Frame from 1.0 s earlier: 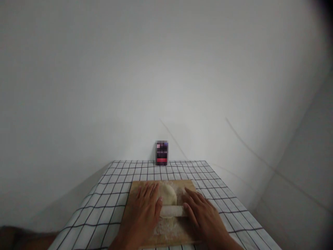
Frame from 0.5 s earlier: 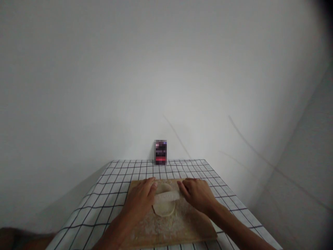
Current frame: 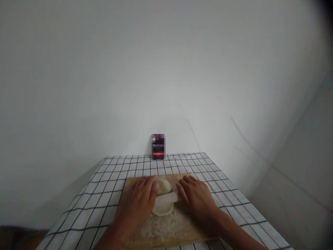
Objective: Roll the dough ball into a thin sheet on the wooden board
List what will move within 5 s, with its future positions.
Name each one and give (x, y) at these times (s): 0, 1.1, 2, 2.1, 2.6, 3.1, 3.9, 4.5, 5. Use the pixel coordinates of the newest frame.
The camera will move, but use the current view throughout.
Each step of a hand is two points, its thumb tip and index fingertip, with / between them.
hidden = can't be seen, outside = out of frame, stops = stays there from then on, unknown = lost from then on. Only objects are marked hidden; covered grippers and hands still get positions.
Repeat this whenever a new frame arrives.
wooden rolling pin: (165, 199) (166, 201) (165, 199) (167, 200) (169, 212) (168, 205) (164, 202) (161, 208) (161, 200)
left hand: (155, 186)/(156, 178) (159, 190)/(155, 178) (157, 189)/(154, 177) (160, 191)/(155, 177) (163, 212)/(159, 187) (158, 191)/(156, 176) (155, 171)/(155, 163) (153, 186)/(157, 172) (153, 177)/(156, 166)
right hand: (178, 184)/(180, 192) (178, 185)/(174, 184) (176, 181)/(172, 178) (177, 184)/(172, 178) (183, 205)/(178, 193) (179, 196)/(175, 193) (173, 211)/(174, 208) (171, 220)/(172, 215) (172, 213)/(176, 215)

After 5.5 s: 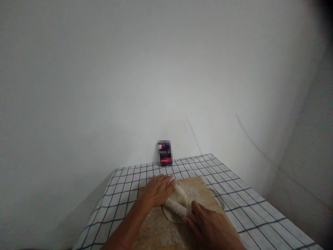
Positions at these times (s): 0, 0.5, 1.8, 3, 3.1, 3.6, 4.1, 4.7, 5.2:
wooden rolling pin: (177, 208) (177, 219) (174, 235) (175, 217) (175, 216) (174, 207) (178, 219) (180, 235) (178, 202)
left hand: (174, 181)/(174, 177) (166, 199)/(165, 185) (174, 189)/(177, 186) (162, 202)/(161, 187) (163, 201)/(164, 187) (159, 187)/(160, 187) (162, 208)/(163, 193) (177, 198)/(177, 188) (164, 185)/(166, 191)
right hand: (188, 217)/(192, 219) (187, 230)/(191, 230) outside/(192, 237) (186, 208)/(181, 198) (184, 204)/(180, 199) (181, 188)/(179, 190) (191, 210)/(186, 204) (198, 205)/(203, 221) (185, 182)/(194, 195)

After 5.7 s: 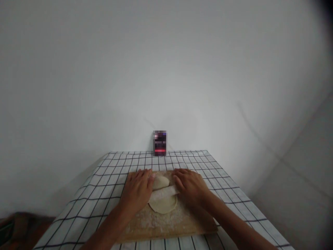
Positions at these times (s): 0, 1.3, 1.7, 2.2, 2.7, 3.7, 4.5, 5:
wooden rolling pin: (164, 193) (166, 198) (168, 205) (163, 193) (167, 199) (166, 198) (166, 197) (168, 217)
left hand: (153, 177)/(153, 172) (154, 189)/(156, 174) (156, 198)/(156, 181) (150, 185)/(156, 175) (151, 192)/(157, 183) (151, 191)/(156, 184) (154, 189)/(155, 175) (157, 219)/(158, 194)
right hand: (175, 176)/(173, 179) (177, 183)/(172, 177) (180, 202)/(177, 187) (168, 171)/(170, 176) (179, 190)/(173, 186) (178, 184)/(174, 183) (178, 184)/(174, 182) (181, 226)/(178, 200)

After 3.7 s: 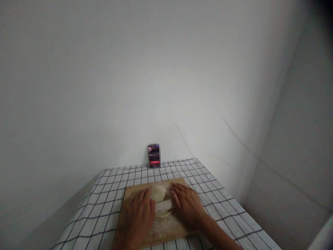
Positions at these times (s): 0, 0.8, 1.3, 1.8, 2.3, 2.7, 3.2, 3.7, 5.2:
wooden rolling pin: (163, 206) (163, 206) (165, 223) (161, 203) (167, 219) (162, 200) (164, 214) (162, 200) (183, 190)
left hand: (149, 202)/(153, 195) (151, 200)/(151, 186) (155, 227)/(155, 203) (152, 198)/(150, 186) (160, 225)/(158, 200) (154, 198)/(153, 186) (161, 219)/(156, 195) (154, 197)/(157, 189) (163, 185)/(162, 183)
right hand: (172, 191)/(169, 192) (172, 191)/(169, 190) (177, 230)/(173, 207) (168, 186)/(165, 179) (177, 218)/(174, 200) (165, 182)/(163, 184) (174, 205)/(171, 196) (166, 184)/(164, 185) (194, 182)/(190, 201)

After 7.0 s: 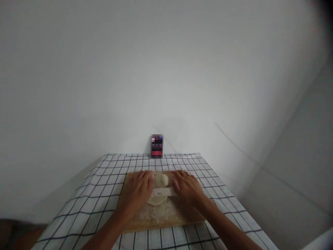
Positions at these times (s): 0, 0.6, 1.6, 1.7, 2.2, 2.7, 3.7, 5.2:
wooden rolling pin: (163, 192) (162, 197) (162, 205) (162, 207) (162, 199) (164, 192) (162, 208) (161, 199)
left hand: (152, 178)/(153, 176) (150, 188)/(155, 179) (149, 202)/(154, 186) (149, 207)/(153, 189) (147, 193)/(149, 182) (151, 181)/(153, 171) (149, 203)/(150, 185) (151, 195)/(151, 181)
right hand: (173, 179)/(172, 175) (175, 186)/(172, 184) (175, 200)/(171, 197) (174, 207)/(171, 203) (175, 203)/(177, 204) (174, 180)/(172, 180) (172, 206)/(174, 195) (172, 191)/(171, 192)

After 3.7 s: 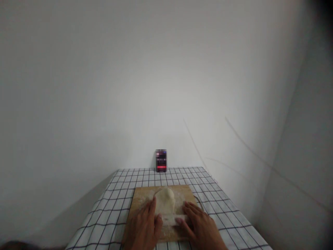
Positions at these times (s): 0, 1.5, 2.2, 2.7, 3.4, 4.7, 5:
wooden rolling pin: (170, 220) (168, 212) (167, 197) (170, 207) (168, 198) (171, 203) (171, 209)
left hand: (158, 215)/(158, 198) (159, 208)/(159, 195) (157, 186)/(157, 181) (161, 207)/(162, 191) (155, 195)/(158, 189) (160, 198)/(161, 188) (161, 208)/(163, 194)
right hand: (179, 218)/(180, 208) (178, 204)/(177, 206) (175, 185)/(177, 191) (181, 202)/(178, 202) (176, 182)/(178, 188) (181, 191)/(177, 189) (182, 202)/(178, 202)

